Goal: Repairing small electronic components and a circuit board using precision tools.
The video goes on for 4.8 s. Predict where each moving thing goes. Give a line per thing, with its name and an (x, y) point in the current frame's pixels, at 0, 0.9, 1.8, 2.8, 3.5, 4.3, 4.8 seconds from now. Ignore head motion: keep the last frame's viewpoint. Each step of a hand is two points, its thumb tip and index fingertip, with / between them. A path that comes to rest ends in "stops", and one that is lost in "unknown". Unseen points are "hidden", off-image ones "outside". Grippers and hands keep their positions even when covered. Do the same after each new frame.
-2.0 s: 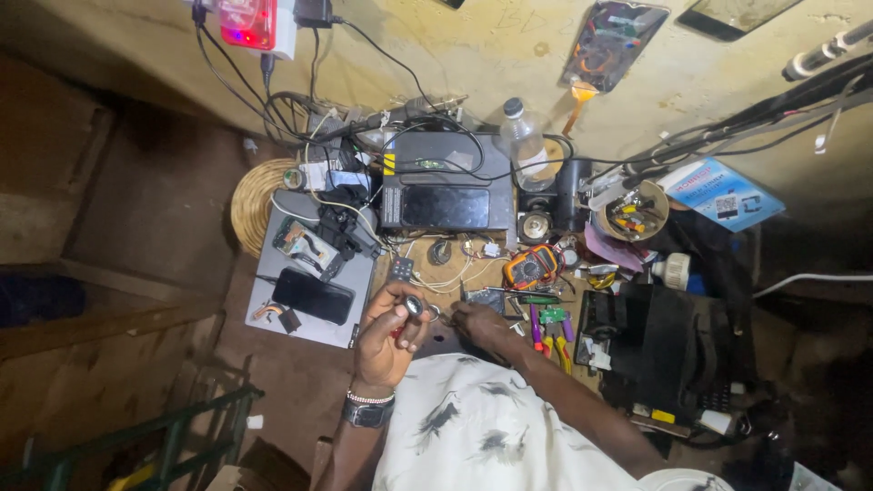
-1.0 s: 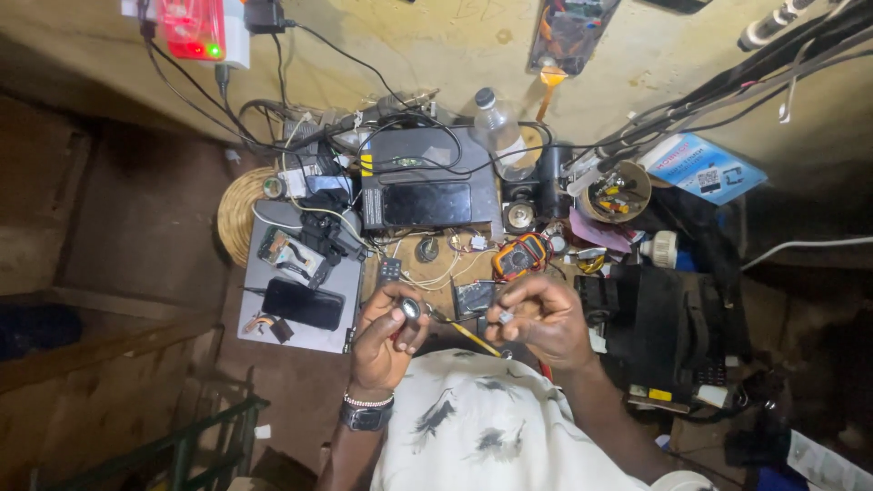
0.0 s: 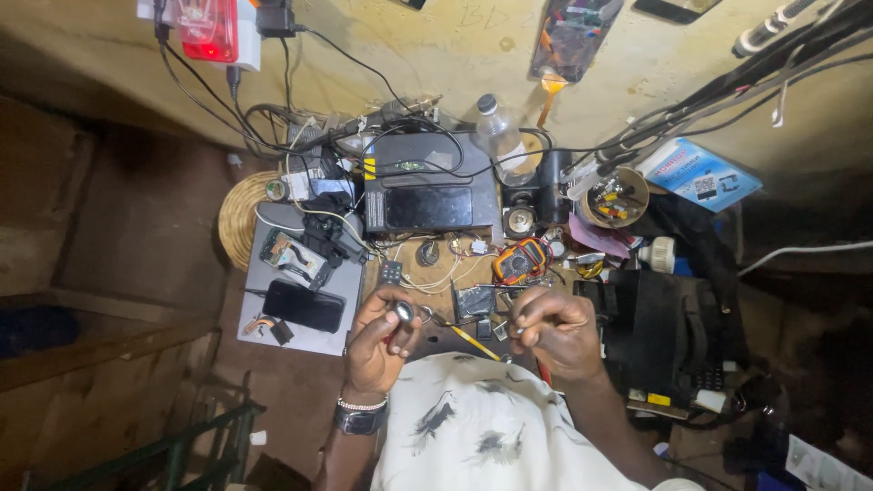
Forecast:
round black and silver component: (402, 311) (393, 311) (429, 320) (444, 324) (441, 290) (451, 293) (444, 298)
tiny silver disc: (520, 331) (482, 300) (484, 309) (466, 337) hidden hidden hidden
left hand: (394, 318)/(407, 297) (385, 318)/(398, 298) (423, 324)/(431, 306) (439, 327)/(451, 311) (437, 295)/(444, 284) (444, 296)/(451, 284) (437, 301)/(446, 284)
right hand: (524, 336)/(524, 327) (490, 297)/(483, 284) (486, 311)/(481, 295) (464, 340)/(465, 331) (430, 338)/(425, 318) (441, 330)/(449, 317) (446, 336)/(452, 329)

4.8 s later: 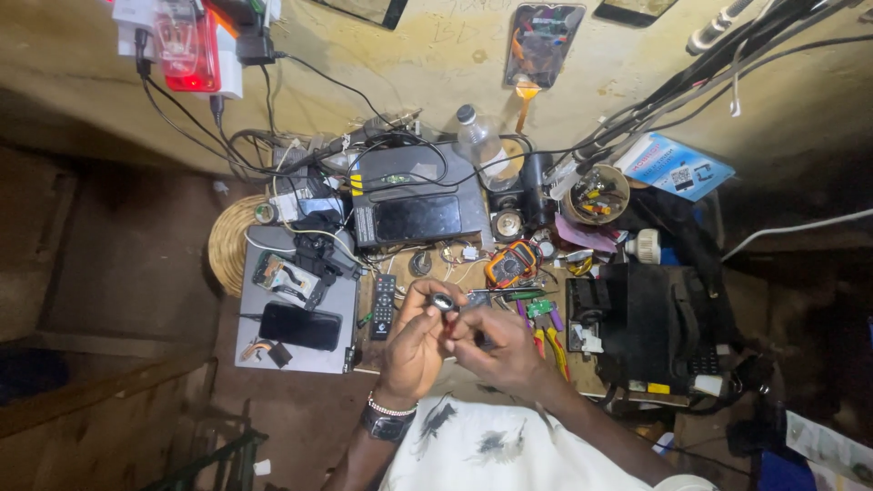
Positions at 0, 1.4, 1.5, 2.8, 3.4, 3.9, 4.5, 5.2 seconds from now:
round black and silver component: (442, 303) (455, 321) (455, 321) (455, 320) (457, 325) (460, 327) (466, 334) (478, 351)
small red plastic part: hidden (499, 323) (497, 326) (500, 319) (498, 325) (496, 325) (498, 332) (507, 343)
left hand: (436, 306)/(443, 290) (447, 329)/(454, 310) (450, 328)/(457, 309) (450, 328)/(455, 308) (450, 332)/(457, 313) (450, 335)/(462, 321) (456, 340)/(462, 326) (469, 355)/(477, 338)
right hand: (447, 340)/(452, 332) (500, 335)/(502, 314) (501, 338)/(500, 313) (510, 320)/(498, 303) (509, 323)/(498, 310) (508, 325)/(500, 313) (509, 331)/(494, 320) (518, 344)/(500, 335)

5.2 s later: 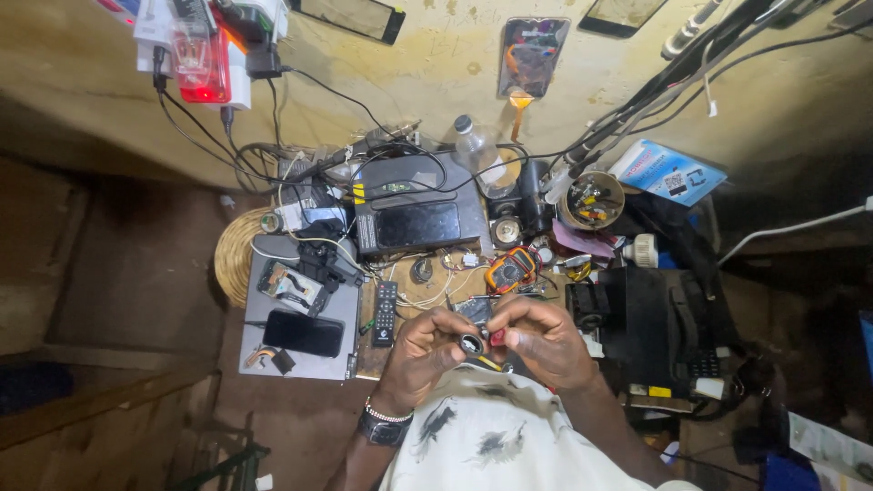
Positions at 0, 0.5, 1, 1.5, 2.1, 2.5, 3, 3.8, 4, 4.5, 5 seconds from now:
round black and silver component: (471, 345) (465, 344) (460, 342) (467, 343) (479, 347) (479, 351) (472, 371) (437, 413) (427, 416) (386, 398) (386, 393)
small red plastic part: (498, 337) (506, 331) (565, 307) (725, 322) (726, 330) (726, 333) (716, 342) (682, 379) (670, 390) (625, 384) (626, 377)
left hand: (462, 348)/(469, 333) (458, 348)/(468, 334) (451, 346)/(462, 332) (459, 345)/(471, 334) (470, 349)/(481, 337) (471, 352)/(482, 340) (463, 375)/(474, 358) (430, 418)/(441, 405) (416, 421)/(430, 406) (378, 401)/(391, 388) (377, 397)/(390, 384)
right hand: (509, 337)/(491, 329) (519, 334)/(504, 323) (575, 306)/(560, 297) (739, 322)/(725, 316) (738, 332)/(725, 320) (741, 334)/(725, 324) (729, 343)/(715, 333) (693, 377)/(679, 370) (682, 390)/(669, 381) (633, 383)/(627, 374) (636, 380)/(631, 368)

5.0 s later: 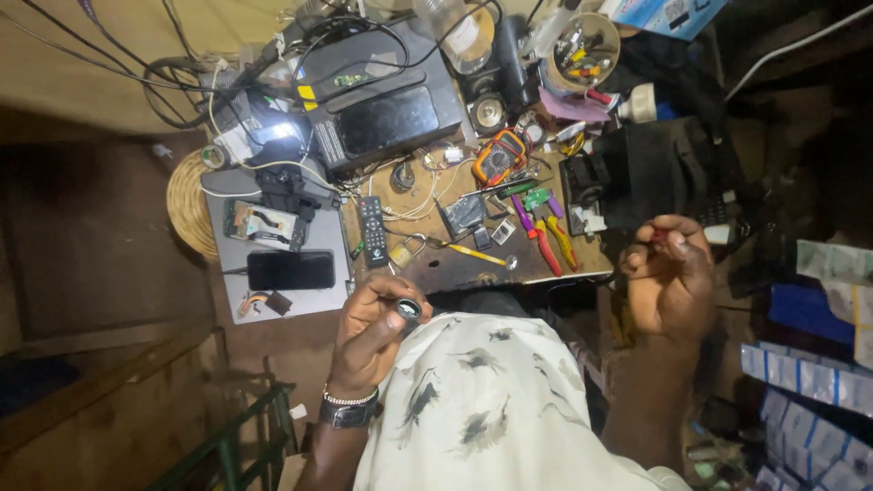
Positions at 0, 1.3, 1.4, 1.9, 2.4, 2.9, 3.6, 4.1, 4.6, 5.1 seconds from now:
round black and silver component: (408, 308) (505, 368) (501, 369) (475, 363) (383, 373) (309, 402) (285, 401) (318, 383) (336, 368) (338, 358)
small red plastic part: (660, 237) (686, 197) (683, 196) (669, 195) (595, 210) (523, 235) (517, 246) (535, 238) (549, 229) (552, 228)
left hand: (399, 315)/(410, 298) (503, 380)/(498, 353) (500, 381)/(494, 356) (474, 374)/(469, 349) (377, 388)/(377, 358) (303, 418)/(305, 387) (278, 416)/(282, 384) (308, 401)/(313, 371) (327, 383)/(332, 356) (331, 373)/(334, 349)
right hand: (672, 238)/(665, 227) (700, 190)/(681, 184) (698, 189)/(677, 181) (684, 186)/(665, 178) (611, 200)/(593, 192) (532, 226)/(517, 218) (528, 239)/(514, 231) (542, 231)/(528, 221) (556, 223)/(541, 214) (560, 219)/(544, 211)

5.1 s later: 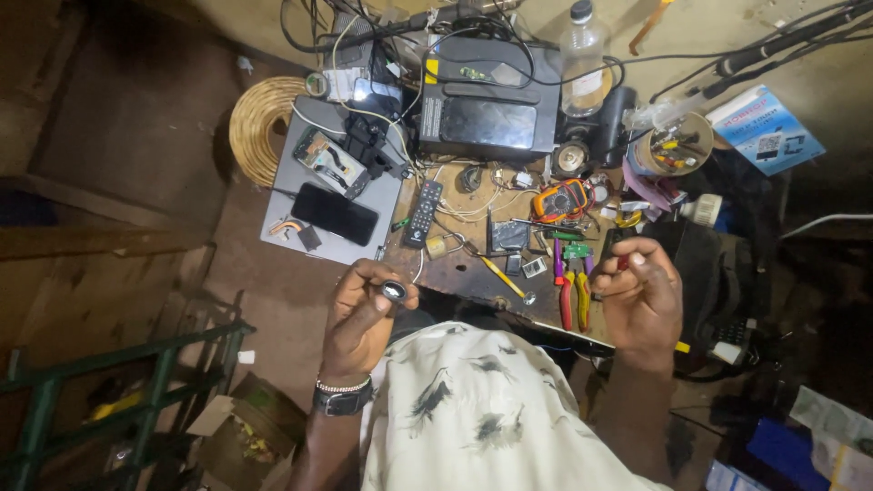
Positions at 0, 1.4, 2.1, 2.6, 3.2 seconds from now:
small red plastic part: (622, 263) (613, 238) (604, 237) (588, 228) (602, 231)
left hand: (384, 300)/(391, 281) (378, 282)/(385, 264) (377, 287)/(384, 269) (368, 300)/(374, 281) (395, 307)/(394, 290)
right hand: (635, 257)/(620, 246) (625, 234)/(611, 224) (617, 228)/(599, 224) (599, 220)/(584, 213) (609, 221)/(596, 219)

